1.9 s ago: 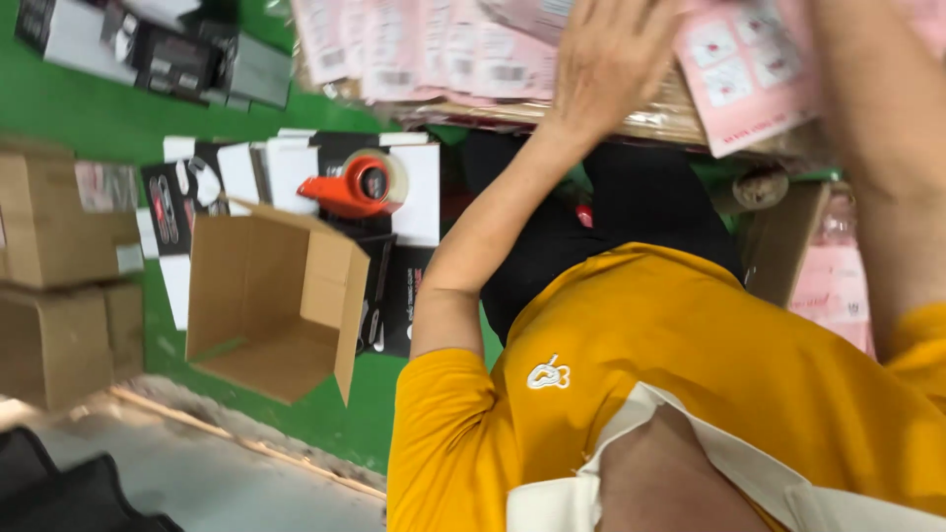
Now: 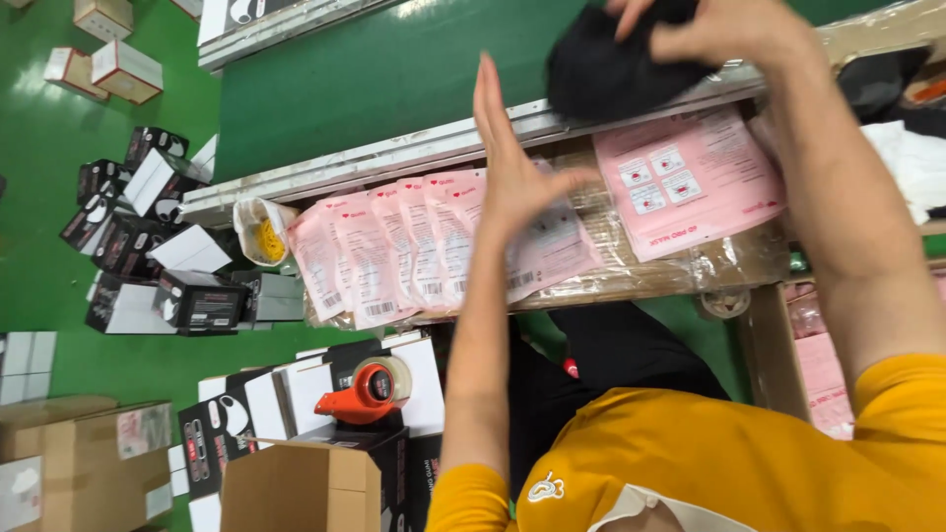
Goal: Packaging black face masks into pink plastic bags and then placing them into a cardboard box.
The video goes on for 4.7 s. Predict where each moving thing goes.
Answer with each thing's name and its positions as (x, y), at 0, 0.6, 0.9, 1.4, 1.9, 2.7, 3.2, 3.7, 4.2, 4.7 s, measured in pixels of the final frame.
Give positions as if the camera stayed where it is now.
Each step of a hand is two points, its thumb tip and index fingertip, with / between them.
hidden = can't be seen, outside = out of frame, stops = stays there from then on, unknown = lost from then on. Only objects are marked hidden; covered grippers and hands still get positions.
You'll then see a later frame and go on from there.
stack of black face masks: (621, 66) (578, 36) (583, 47) (670, 139) (621, 182) (749, 202) (822, 213) (752, 172) (762, 201) hidden
pink plastic mask bag: (687, 180) (687, 180) (687, 180) (687, 180) (687, 180) (687, 180) (651, 182) (670, 216) (689, 262) (625, 290)
left hand: (601, 169)/(486, 55) (595, 90)/outside (601, 90)/outside (535, 180)/(472, 80) (561, 240)/(598, 173) unknown
right hand: (649, 54)/(627, 38) (596, 85)/(597, 7) (590, 82)/(591, 28) (656, 75)/(636, 36) (643, 169)/(642, 144) unknown

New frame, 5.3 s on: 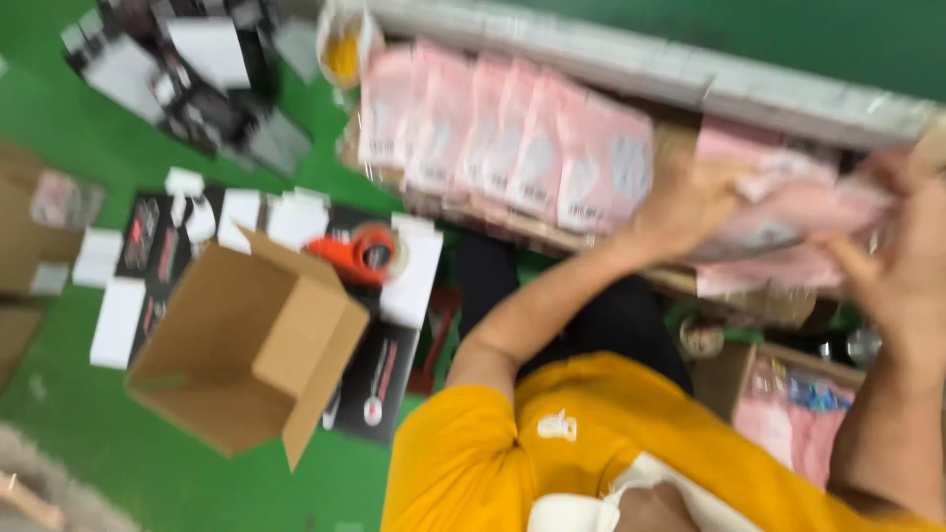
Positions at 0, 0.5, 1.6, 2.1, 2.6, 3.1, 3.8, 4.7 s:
pink plastic mask bag: (791, 219) (762, 211) (639, 145) (695, 144) (453, 284) (322, 360) (324, 343) (324, 343)
bunch of filled pink mask bags: (579, 155) (597, 166) (645, 108) (697, 120) (464, 273) (327, 362) (329, 341) (329, 341)
bunch of filled pink mask bags: (488, 130) (488, 130) (488, 130) (488, 130) (488, 130) (488, 130) (488, 130) (552, 136)
left hand: (767, 185)/(781, 163) (594, 133)/(560, 110) (607, 180)/(583, 115) (658, 190)/(584, 114) (409, 362)/(341, 349) (348, 438)/(320, 416) (438, 323)/(420, 315) (527, 92)/(438, 79)
right hand: (814, 233)/(873, 191) (832, 204)/(850, 175) (644, 160)/(683, 88) (668, 179)/(716, 83) unknown

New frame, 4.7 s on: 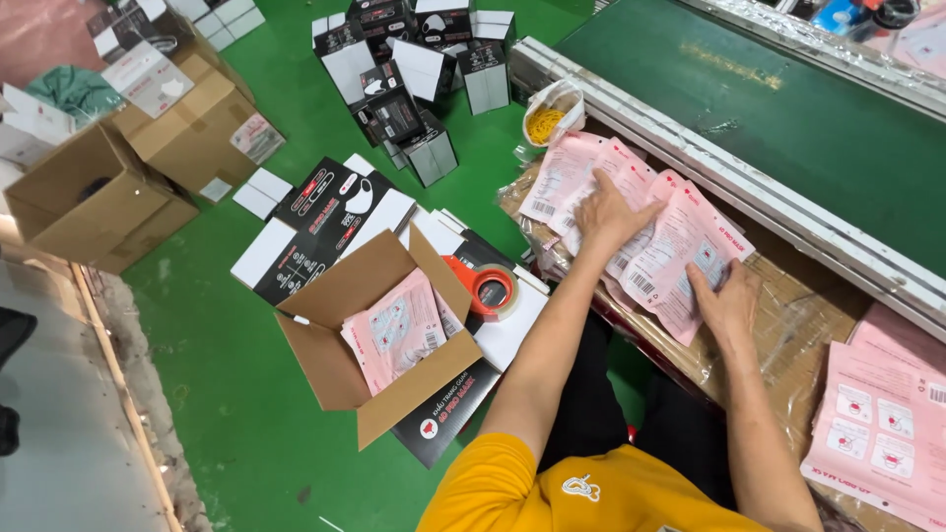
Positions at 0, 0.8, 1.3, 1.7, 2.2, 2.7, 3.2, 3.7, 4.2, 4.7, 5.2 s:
bunch of filled pink mask bags: (673, 251) (729, 251) (697, 275) (731, 274) (731, 266) (718, 265) (695, 273) (672, 235) (651, 243) (659, 247) (385, 305)
left hand: (669, 207)/(593, 166) (708, 290)/(672, 214) (668, 344)/(613, 239) (721, 340)/(681, 249) (720, 335)/(654, 248) (717, 330)/(671, 268) (685, 352)/(642, 254) (659, 308)/(611, 256) (596, 281)/(560, 230) (536, 371)/(524, 354) (399, 385)/(393, 370)
right hand: (689, 270)/(735, 261) (735, 295)/(788, 258) (708, 338)/(733, 294) (758, 317)/(785, 265) (817, 297)/(850, 243) (753, 317)/(781, 263) (695, 328)/(725, 277) (679, 300)/(710, 218) (704, 234)/(694, 222) (545, 246)/(537, 237) (376, 296)/(348, 266)

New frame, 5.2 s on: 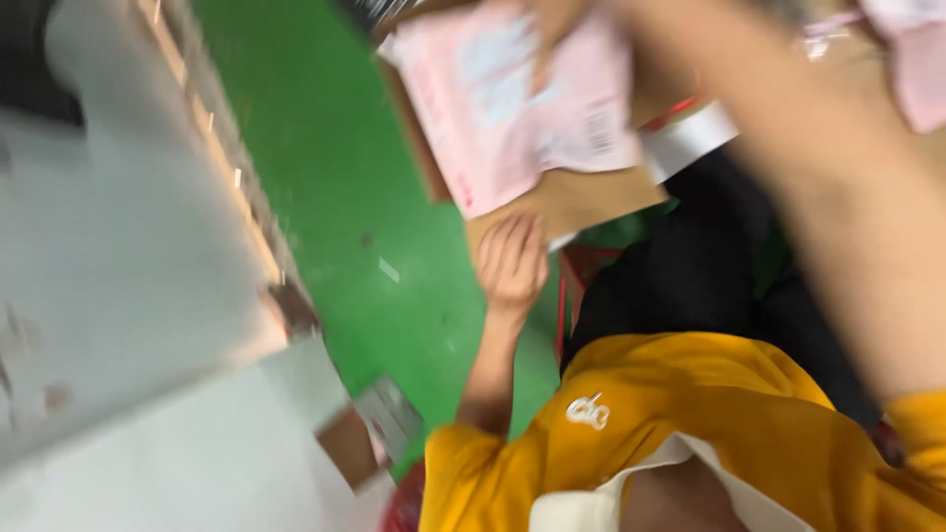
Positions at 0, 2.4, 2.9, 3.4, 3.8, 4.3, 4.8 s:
bunch of filled pink mask bags: (517, 96) (424, 64) stops
stack of black face masks: hidden hidden hidden outside (910, 226) (926, 458) outside
left hand: (539, 229)/(541, 213) (822, 326)/(840, 330) outside (898, 260)/outside (886, 254)/outside outside outside
right hand: (514, 84)/(486, 22) (916, 53)/outside unknown

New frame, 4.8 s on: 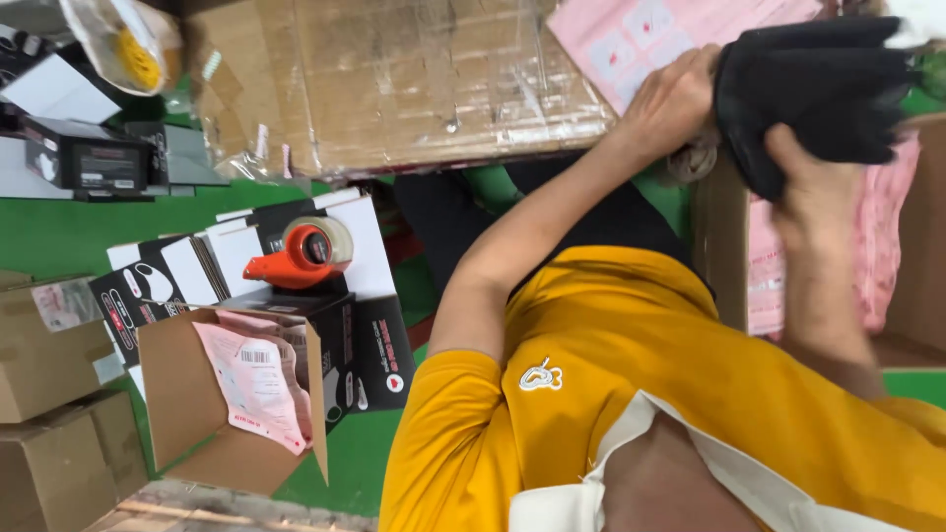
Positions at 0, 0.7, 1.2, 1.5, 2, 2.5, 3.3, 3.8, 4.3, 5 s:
stack of black face masks: (813, 96) (665, 1) (639, 74) hidden hidden hidden hidden hidden hidden hidden
pink plastic mask bag: (636, 44) (582, 98) (589, 102) (516, 133) (524, 123) (478, 133) (347, 87) (346, 107) stops
stack of black face masks: hidden outside outside outside outside hidden hidden hidden outside (463, 122)
left hand: (719, 74)/(722, 59) (587, 78)/outside (585, 125)/(526, 29) (518, 118)/(508, 82) (515, 92)/(505, 86) (435, 74)/(452, 70) (328, 91)/(244, 72) (354, 125)/(293, 107) (526, 70)/outside (525, 132)/(433, 60)
right hand: (777, 128)/(808, 83) (646, 54)/(681, 5) (631, 94)/(620, 74) (577, 98)/(539, 72) (545, 73)/(556, 69) (495, 81)/(496, 57) outside unknown

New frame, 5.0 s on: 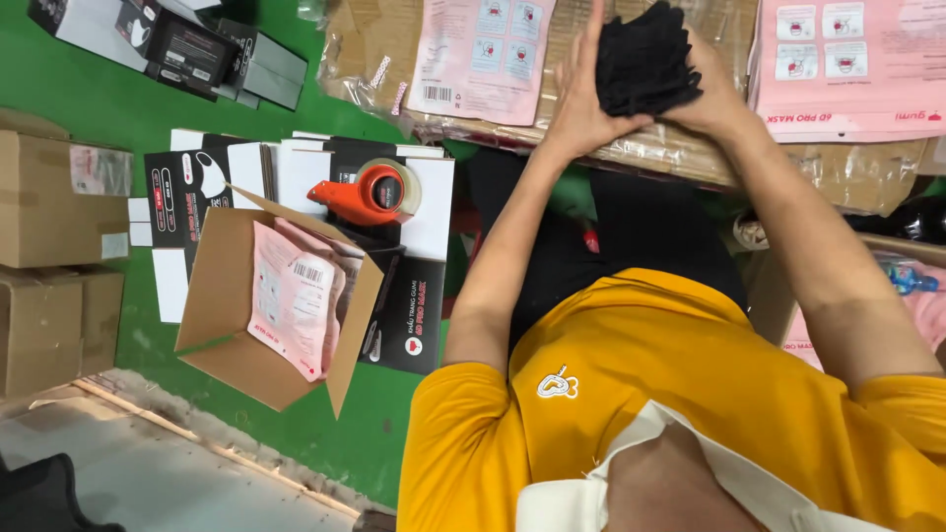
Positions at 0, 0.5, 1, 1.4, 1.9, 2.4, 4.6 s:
pink plastic mask bag: (480, 56) (480, 56) (480, 56) (480, 56) (480, 56) (480, 56) (345, 279)
stack of black face masks: (646, 62) (831, 100) outside outside outside (783, 31) hidden
pink plastic mask bag: (846, 66) (846, 66) (846, 66) (833, 29) (771, 6) (711, 91) (360, 247)
left hand: (653, 103)/outside (764, 131)/(823, 20) (899, 83)/(932, 65) (931, 36)/(930, 21) outside (767, 73)/outside (291, 401)/(249, 408)
right hand: (632, 98)/(655, 35) (787, 119)/(830, 44) outside outside outside (830, 61)/(825, 19) (306, 271)/(316, 241)

